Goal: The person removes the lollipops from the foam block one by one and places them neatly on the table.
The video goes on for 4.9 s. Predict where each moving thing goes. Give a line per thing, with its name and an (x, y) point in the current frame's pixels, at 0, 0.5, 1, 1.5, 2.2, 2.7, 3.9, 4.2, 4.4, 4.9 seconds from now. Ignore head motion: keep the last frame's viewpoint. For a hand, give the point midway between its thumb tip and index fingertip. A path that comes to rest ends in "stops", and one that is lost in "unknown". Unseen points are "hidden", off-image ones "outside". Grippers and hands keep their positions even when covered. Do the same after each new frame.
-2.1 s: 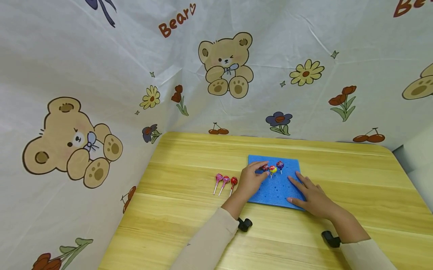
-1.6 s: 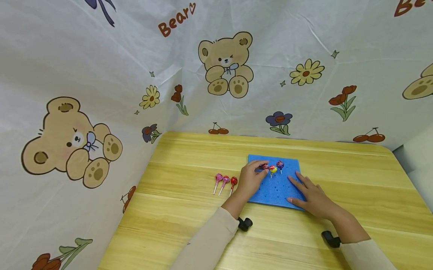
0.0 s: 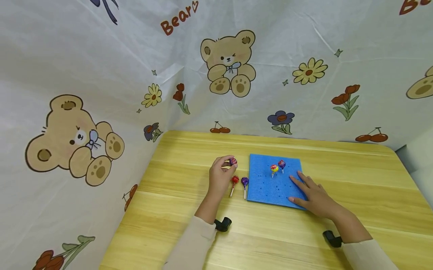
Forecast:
purple lollipop: (233, 161) (217, 165) (212, 172) (212, 175) stops
left hand: (239, 161) (223, 165) (217, 171) (218, 174) (215, 170) (220, 164) (266, 169) (275, 168) (279, 168) (283, 169)

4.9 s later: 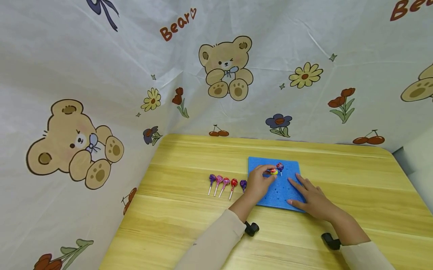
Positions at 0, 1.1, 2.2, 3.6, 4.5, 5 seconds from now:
yellow lollipop: (273, 172) (270, 168) (226, 163) (204, 175) stops
left hand: (281, 172) (278, 168) (233, 163) (210, 174) (208, 171) (212, 164)

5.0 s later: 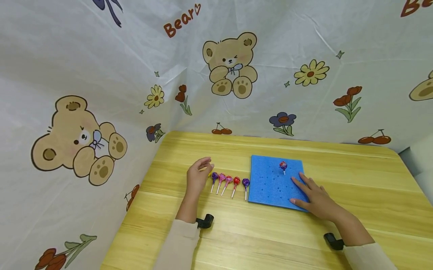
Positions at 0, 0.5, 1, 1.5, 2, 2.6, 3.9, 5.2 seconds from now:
purple lollipop: (283, 166) (283, 166) (283, 166) (283, 166) (283, 166) (283, 166) (283, 166) (273, 162)
left hand: (215, 162) (231, 162) (252, 167) (268, 168) (278, 166) (286, 163) (291, 166) (280, 162)

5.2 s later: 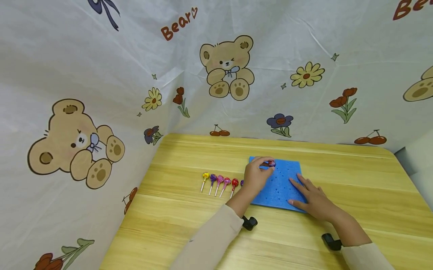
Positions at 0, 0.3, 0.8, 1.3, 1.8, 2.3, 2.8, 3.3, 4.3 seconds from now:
purple lollipop: (271, 164) (264, 162) (254, 162) (240, 163) (227, 165) (216, 165) (207, 164) (200, 168) (199, 175)
left hand: (278, 164) (270, 162) (260, 162) (247, 163) (232, 164) (222, 164) (212, 164) (203, 167) (203, 175)

